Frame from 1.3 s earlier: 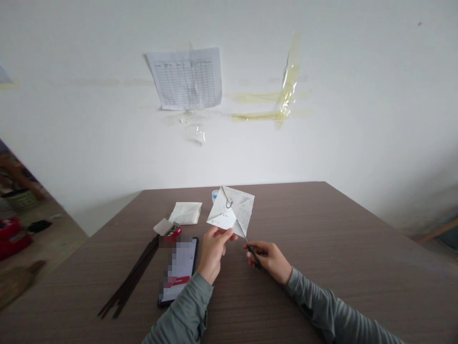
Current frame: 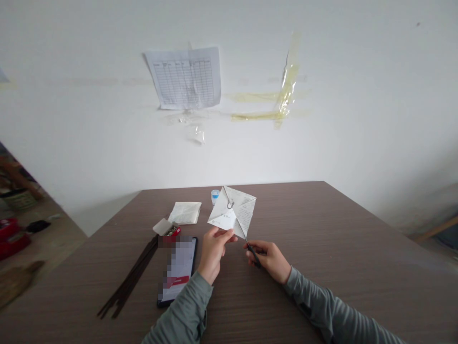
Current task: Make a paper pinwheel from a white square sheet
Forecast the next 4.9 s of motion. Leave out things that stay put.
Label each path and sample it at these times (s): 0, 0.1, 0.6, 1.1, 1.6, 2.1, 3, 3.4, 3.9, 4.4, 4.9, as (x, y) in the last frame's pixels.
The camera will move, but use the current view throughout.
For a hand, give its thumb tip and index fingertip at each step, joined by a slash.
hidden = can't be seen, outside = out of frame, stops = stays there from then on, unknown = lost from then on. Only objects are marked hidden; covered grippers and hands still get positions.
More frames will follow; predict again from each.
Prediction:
white paper square with paper clip: (233, 211) (233, 211) (234, 211) (233, 211) (234, 212) (233, 211) (235, 212) (234, 212) (236, 223) (237, 238) (237, 239)
left hand: (236, 229)/(230, 230) (236, 230)/(229, 231) (237, 230)/(230, 231) (239, 229)/(230, 231) (238, 230)/(231, 232) (238, 230)/(230, 233) (238, 231)/(231, 232) (237, 231)/(231, 231) (238, 238)/(232, 236) (229, 247)/(224, 240) (229, 245)/(228, 244)
right hand: (238, 254)/(242, 254) (238, 255)/(241, 254) (238, 253)/(240, 252) (238, 253)/(240, 254) (239, 252)/(239, 252) (239, 252)/(240, 252) (239, 252)/(241, 252) (239, 253)/(242, 253) (245, 248)/(246, 246) stops

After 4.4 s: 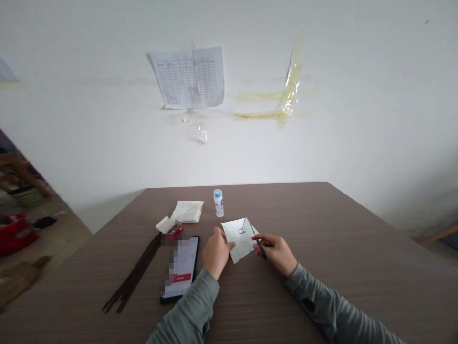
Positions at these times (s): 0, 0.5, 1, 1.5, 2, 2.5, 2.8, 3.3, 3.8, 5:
black-handled scissors: (258, 241) (259, 241) (261, 241) (261, 237) (250, 240) (247, 241) (246, 239) (244, 237) (229, 235) (209, 223)
left hand: (232, 245)/(226, 238) (232, 244)/(230, 242) (230, 245)/(237, 238) (239, 251)/(242, 240) (243, 248)/(248, 241) (244, 255)/(250, 249) (246, 255)/(252, 252) (240, 251)/(247, 251) (224, 243)/(224, 245) (205, 229)/(205, 231)
right hand: (247, 245)/(250, 243) (249, 245)/(250, 242) (251, 241)/(252, 239) (252, 237)/(255, 233) (254, 242)/(255, 244) (259, 249)/(247, 248) (252, 247)/(252, 250) (257, 246)/(249, 236) (257, 251)/(250, 243) (257, 250)/(249, 241)

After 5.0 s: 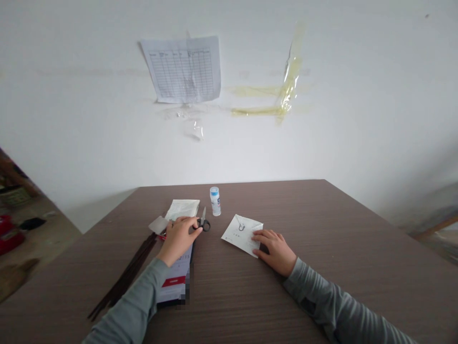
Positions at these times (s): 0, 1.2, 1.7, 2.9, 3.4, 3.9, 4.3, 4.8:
white paper square with paper clip: (243, 234) (242, 240) (242, 246) stops
glue bottle with blue top: (215, 202) (215, 202) (215, 202) (217, 201) (235, 212) (244, 219) (251, 227) (251, 231)
clear plastic glue cap: (214, 190) (214, 190) (214, 190) (216, 189) (234, 203) (241, 210) (237, 218) (235, 222)
left hand: (199, 228)/(199, 231) (232, 251)/(236, 238) (236, 262)/(240, 246) (219, 196)/(221, 189) (237, 210)/(240, 201) (245, 218)/(245, 206) (241, 223)/(246, 213) (236, 227)/(240, 218)
right hand: (256, 251)/(247, 241) (249, 255)/(241, 251) (250, 257)/(237, 242) (260, 240)/(251, 234) (260, 240)/(251, 236) (254, 236)/(250, 225) (252, 239)/(248, 227) (252, 240)/(249, 230)

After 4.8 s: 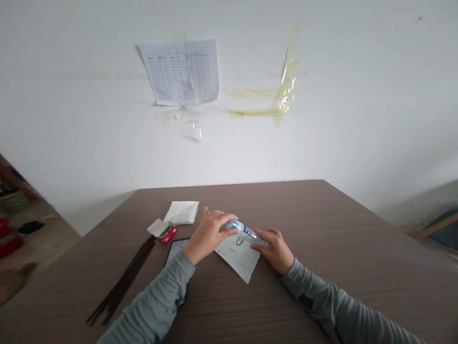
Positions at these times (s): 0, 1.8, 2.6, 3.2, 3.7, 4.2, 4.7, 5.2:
glue bottle with blue top: (249, 234) (254, 227) (255, 225) (269, 221) (268, 222) (268, 223) (268, 223) (277, 221)
clear plastic glue cap: (233, 225) (209, 214) (212, 217) stops
left hand: (234, 230)/(238, 221) (210, 218)/(203, 218) (219, 227)/(222, 226) (234, 258)/(238, 245) (232, 258)/(236, 248) (232, 258)/(236, 248) (234, 260)/(239, 249) (236, 263)/(238, 249)
right hand: (250, 243)/(247, 233) (252, 235)/(253, 227) (255, 234)/(254, 226) (262, 230)/(267, 225) (261, 231)/(269, 226) (266, 227)/(273, 220) (271, 233)/(259, 226) (276, 227)/(271, 211)

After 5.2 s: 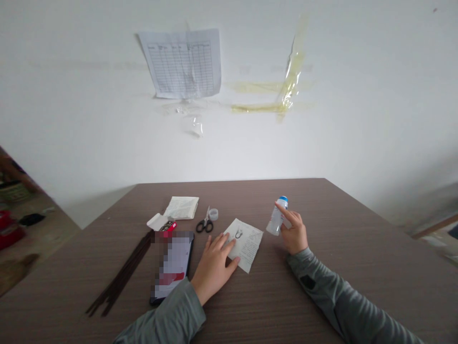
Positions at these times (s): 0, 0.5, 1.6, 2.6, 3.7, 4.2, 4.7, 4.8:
glue bottle with blue top: (278, 216) (272, 220) (251, 228) (249, 228) (251, 227) (255, 224) (263, 221) (263, 221)
right hand: (276, 222)/(272, 205) (260, 220)/(262, 226) (242, 234)/(253, 238) (242, 234)/(250, 238) (243, 234)/(253, 238) (245, 230)/(254, 235) (253, 223)/(252, 213) (256, 222)/(253, 211)

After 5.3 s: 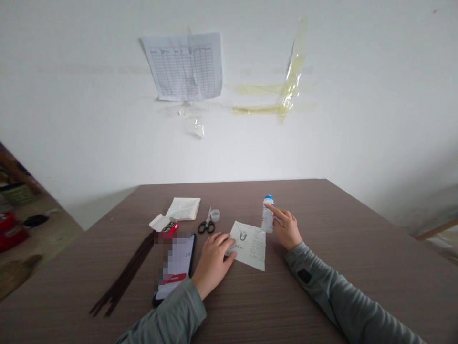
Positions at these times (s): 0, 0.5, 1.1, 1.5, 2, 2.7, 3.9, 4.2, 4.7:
glue bottle with blue top: (268, 214) (270, 211) (269, 214) (267, 213) (249, 224) (232, 206) (227, 201) stops
left hand: (231, 252)/(237, 243) (228, 250)/(236, 241) (231, 253)/(237, 242) (231, 251)/(236, 242) (238, 230)/(238, 223) (234, 204)/(230, 198) (227, 202)/(223, 192) (234, 241)/(240, 225) (235, 253)/(240, 237)
right hand: (272, 219)/(264, 209) (269, 217)/(268, 217) (266, 223)/(271, 214) (263, 224)/(266, 216) (250, 239)/(247, 227) (256, 237)/(250, 230) (261, 238)/(257, 236) (260, 238)/(256, 239) (255, 248)/(248, 238)

